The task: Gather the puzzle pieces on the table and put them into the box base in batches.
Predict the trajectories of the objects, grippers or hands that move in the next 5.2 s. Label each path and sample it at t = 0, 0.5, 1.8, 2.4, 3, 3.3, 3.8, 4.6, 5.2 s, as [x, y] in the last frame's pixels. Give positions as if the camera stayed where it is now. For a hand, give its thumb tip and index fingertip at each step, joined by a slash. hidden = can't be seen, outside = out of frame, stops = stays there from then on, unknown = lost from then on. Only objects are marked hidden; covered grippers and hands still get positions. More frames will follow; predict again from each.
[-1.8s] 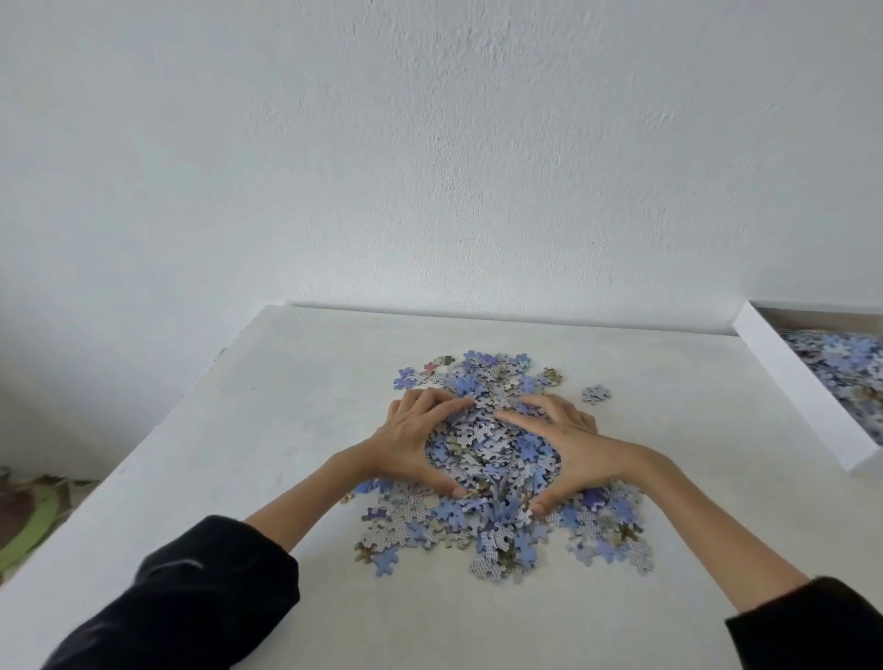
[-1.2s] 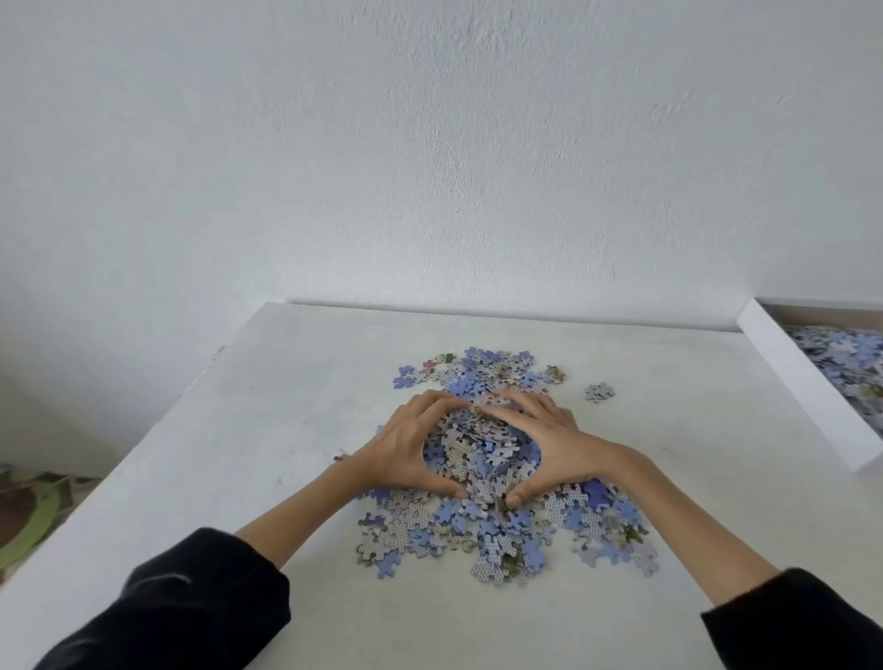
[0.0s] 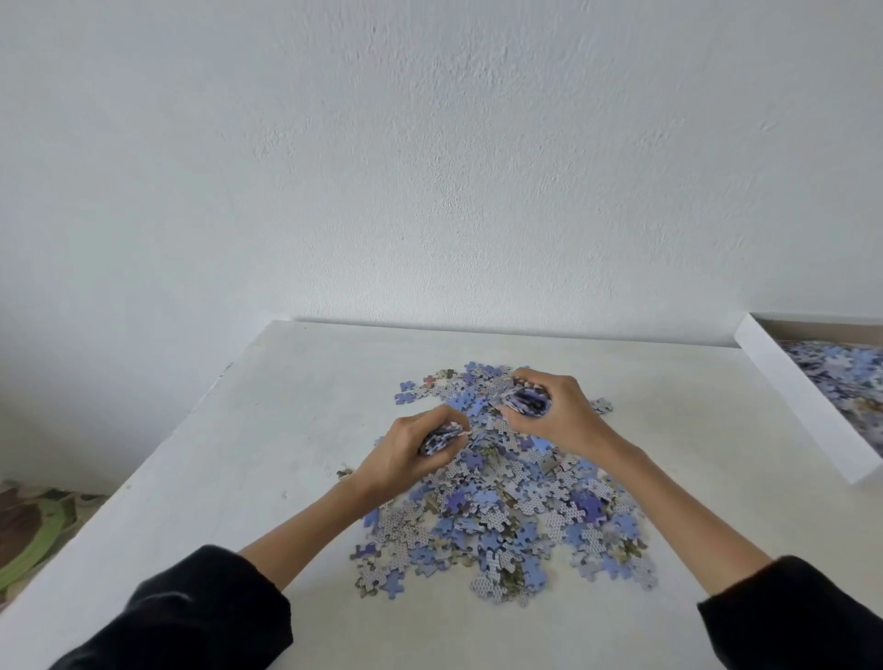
pile of puzzle pieces: [497, 511] [497, 511] [497, 511] [497, 511] [497, 511] [497, 511] [497, 511] [484, 486] [489, 493]
handful of puzzle pieces: [440, 439] [508, 433] outside hidden hidden hidden hidden hidden hidden
handful of puzzle pieces: [526, 399] [592, 385] outside hidden hidden hidden hidden hidden hidden
left hand: [466, 435]/[468, 426] [539, 431]/[537, 429] outside outside [868, 355]/[857, 360] [719, 370]/[712, 374] [436, 456]/[414, 419] [434, 398]/[431, 372] [455, 381]/[457, 371]
right hand: [504, 414]/[504, 373] [566, 399]/[562, 376] outside outside/[874, 349] [873, 328]/[841, 320] [726, 339]/[702, 334] [570, 420]/[560, 381] [501, 384]/[493, 371] [480, 383]/[469, 377]

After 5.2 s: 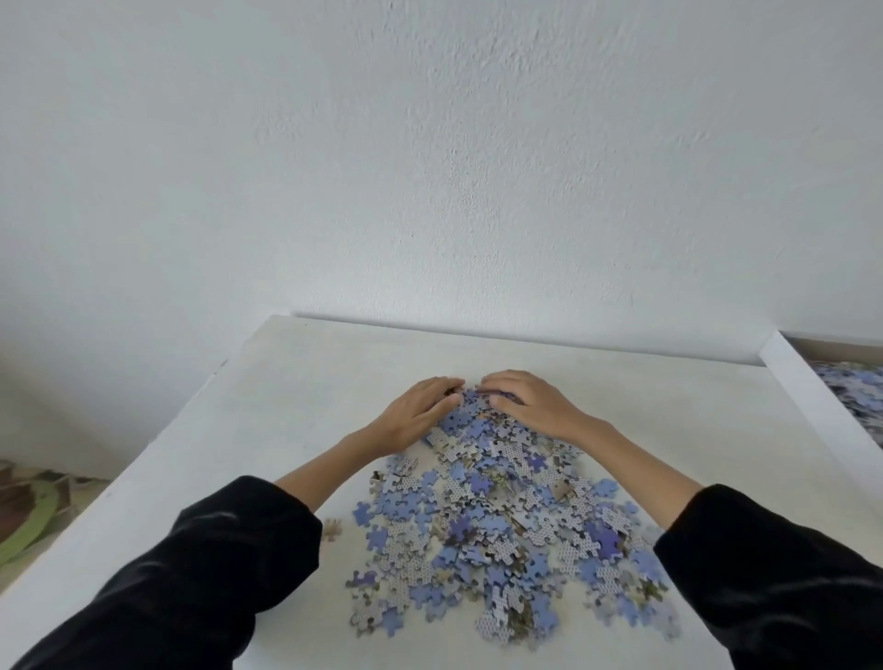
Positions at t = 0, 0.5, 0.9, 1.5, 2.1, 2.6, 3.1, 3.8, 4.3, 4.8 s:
pile of puzzle pieces: [494, 514] [495, 518] [501, 527] [498, 513] [502, 508] [499, 511] [494, 515] [443, 440] stops
handful of puzzle pieces: hidden hidden hidden hidden hidden hidden hidden [447, 542] [454, 521] [544, 479]
handful of puzzle pieces: hidden hidden hidden hidden hidden hidden hidden [551, 528] [581, 487] [670, 443]
left hand: [463, 394]/[465, 381] [477, 490]/[467, 397] [456, 550]/[464, 428] [460, 652]/[454, 481] outside/[501, 487] [503, 615]/[493, 485] [487, 616]/[488, 505] [476, 554]/[478, 518] [488, 525]/[492, 505] [577, 490]/[586, 469]
right hand: [489, 395]/[476, 387] [474, 411]/[469, 404] [541, 486]/[514, 424] outside/[585, 520] [537, 634]/[539, 486] [535, 625]/[503, 480] [537, 613]/[501, 501] [528, 542]/[526, 521] [548, 493]/[532, 482] [635, 451]/[631, 454]

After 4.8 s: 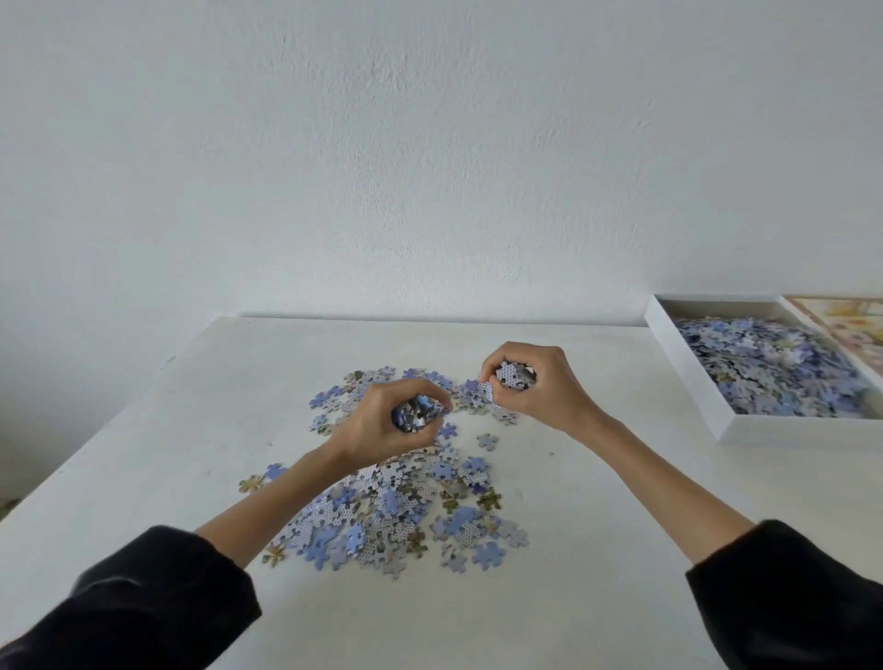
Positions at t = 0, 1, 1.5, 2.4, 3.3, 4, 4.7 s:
handful of puzzle pieces: [417, 413] [767, 359] [778, 371] hidden hidden hidden hidden
handful of puzzle pieces: [515, 376] [827, 314] [803, 321] hidden hidden hidden hidden
left hand: [443, 419]/[451, 402] [786, 370]/[800, 354] [813, 394]/[797, 367] [812, 317]/[798, 347] [782, 374]/[763, 338] [662, 328]/[668, 316] [395, 398]/[377, 382]
right hand: [492, 386]/[483, 387] [795, 320]/[795, 315] [783, 315]/[767, 315] [798, 309]/[764, 316] [783, 318]/[756, 315] [727, 308]/[715, 293] [469, 395]/[464, 359]

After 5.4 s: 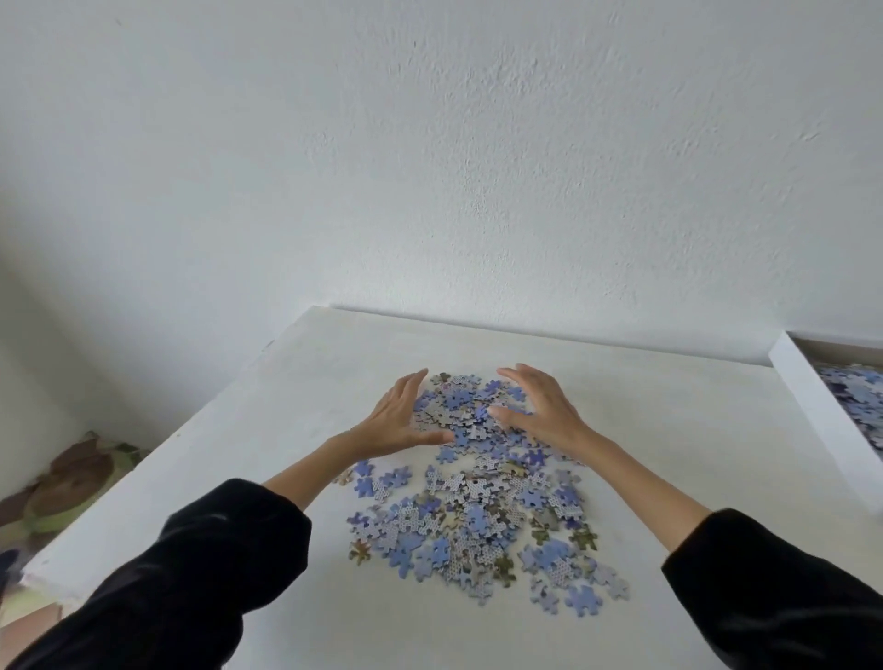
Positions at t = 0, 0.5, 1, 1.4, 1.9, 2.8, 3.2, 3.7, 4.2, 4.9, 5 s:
pile of puzzle pieces: [472, 495] [476, 495] [478, 501] [481, 503] [481, 507] [484, 518] stops
handful of puzzle pieces: hidden hidden hidden hidden hidden [435, 446] [436, 432] [485, 413] [678, 394] outside outside
handful of puzzle pieces: hidden hidden hidden hidden hidden [517, 426] [523, 408] [578, 391] [789, 364] outside outside
left hand: [458, 437]/[432, 367] [454, 459]/[458, 373] [460, 459]/[471, 387] [441, 504]/[474, 408] [457, 486]/[461, 390] [452, 450]/[455, 444] [454, 437]/[457, 429] [504, 412]/[514, 401] [700, 390]/[718, 390] outside outside
right hand: [491, 408]/[496, 367] [488, 435]/[480, 395] [481, 458]/[473, 412] [507, 520]/[484, 414] [484, 493]/[481, 411] [498, 434]/[505, 425] [505, 409]/[499, 404] [558, 396]/[558, 392] [764, 372]/[767, 366] outside outside

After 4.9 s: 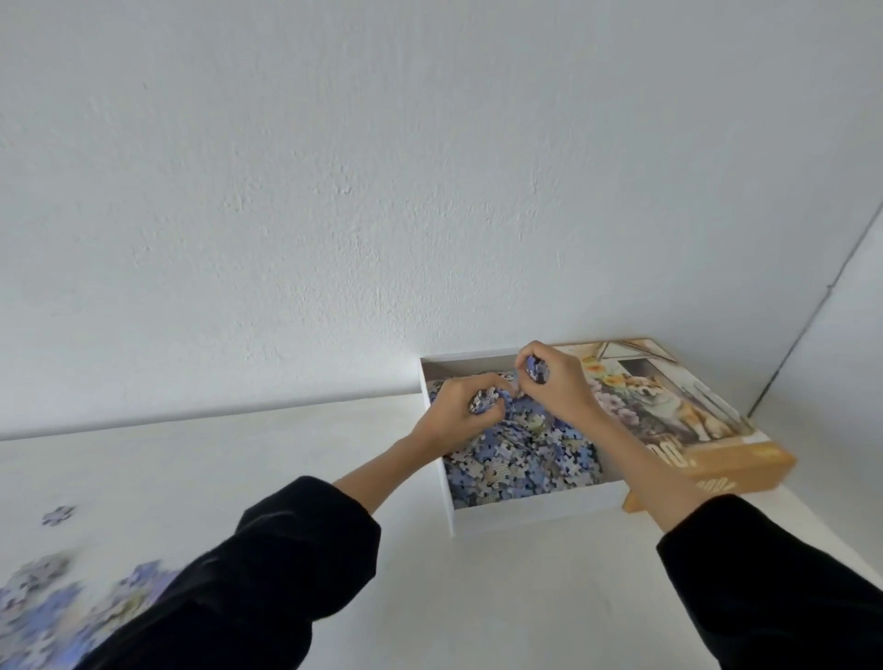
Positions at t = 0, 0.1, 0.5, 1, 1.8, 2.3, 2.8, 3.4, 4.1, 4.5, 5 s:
pile of puzzle pieces: [62, 615] [62, 615] [62, 615] [62, 615] [62, 615] [62, 615] outside outside outside outside outside
left hand: [499, 401]/[512, 393] [503, 400]/[508, 394] [509, 403]/[509, 401] [487, 385]/[495, 397] outside/[43, 542] outside outside outside outside outside outside
right hand: [521, 377]/[516, 371] [515, 381]/[512, 378] [502, 374]/[494, 380] [512, 359]/[492, 369] [166, 499]/[142, 502] [16, 558]/[48, 502] outside outside outside/[56, 609] outside outside

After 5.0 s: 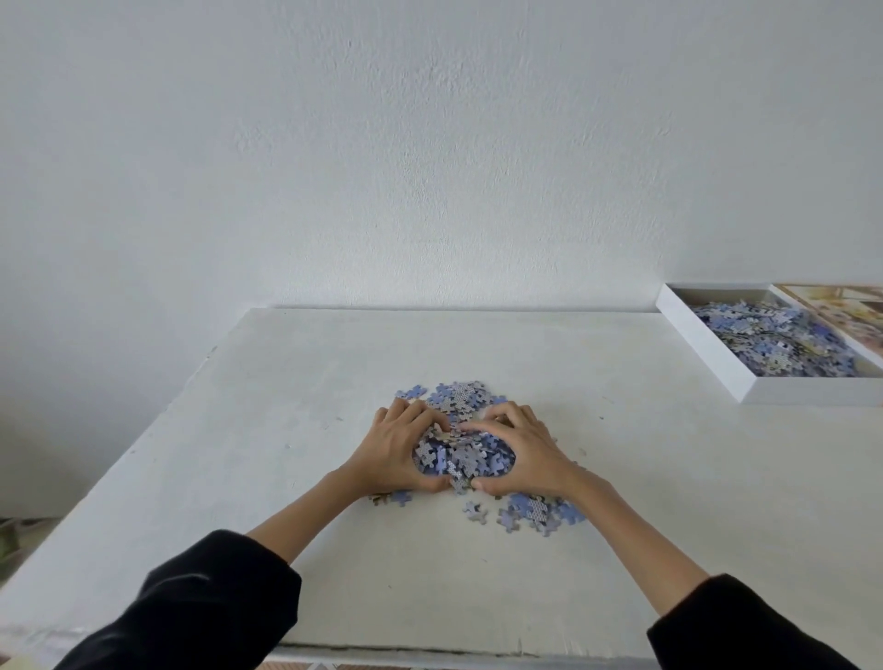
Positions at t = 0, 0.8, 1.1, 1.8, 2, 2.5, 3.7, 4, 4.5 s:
pile of puzzle pieces: [466, 449] [465, 443] [482, 459] stops
handful of puzzle pieces: hidden [430, 445] [424, 444] [426, 422] [443, 406] [498, 358] [765, 318] hidden hidden
handful of puzzle pieces: hidden [483, 454] [486, 434] [517, 382] [531, 370] [579, 339] [794, 290] [768, 295] hidden
left hand: [453, 478]/[447, 430] [452, 464]/[447, 413] [439, 454]/[445, 427] [453, 418]/[465, 402] [475, 407]/[478, 394] [524, 363]/[527, 350] [790, 325]/[791, 313] [790, 322]/[773, 327] [801, 312]/[789, 313]
right hand: [472, 482]/[460, 423] [460, 480]/[462, 424] [468, 455]/[471, 429] [495, 393]/[493, 386] [505, 383]/[511, 375] [553, 350]/[556, 344] [766, 297]/[768, 286] [747, 294]/[744, 294] [775, 285]/[753, 290]

